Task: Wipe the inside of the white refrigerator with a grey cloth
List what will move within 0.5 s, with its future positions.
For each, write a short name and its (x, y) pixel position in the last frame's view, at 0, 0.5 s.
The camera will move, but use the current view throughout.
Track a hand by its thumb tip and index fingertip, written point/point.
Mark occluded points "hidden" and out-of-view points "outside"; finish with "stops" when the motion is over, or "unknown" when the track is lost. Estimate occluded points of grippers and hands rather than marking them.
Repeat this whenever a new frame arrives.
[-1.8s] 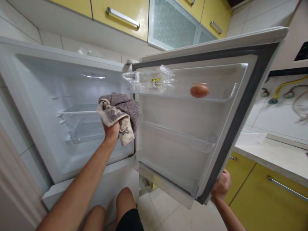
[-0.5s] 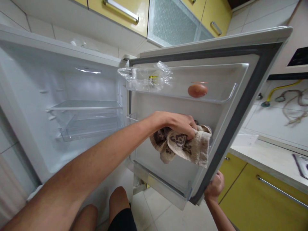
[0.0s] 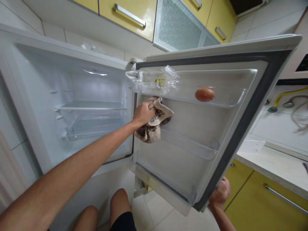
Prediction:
grey patterned cloth: (154, 120) (145, 109)
left hand: (154, 108)/(156, 108) (128, 99)/(128, 93)

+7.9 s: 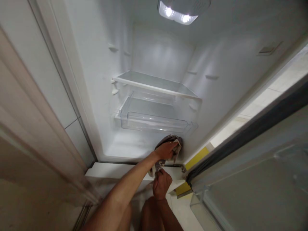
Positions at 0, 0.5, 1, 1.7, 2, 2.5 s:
grey patterned cloth: (168, 150) (158, 152) (141, 151) (124, 150) stops
left hand: (172, 152)/(178, 145) (165, 153)/(167, 141) (150, 149)/(142, 136) (129, 141)/(125, 134) (126, 142)/(122, 133) (135, 147)/(124, 132)

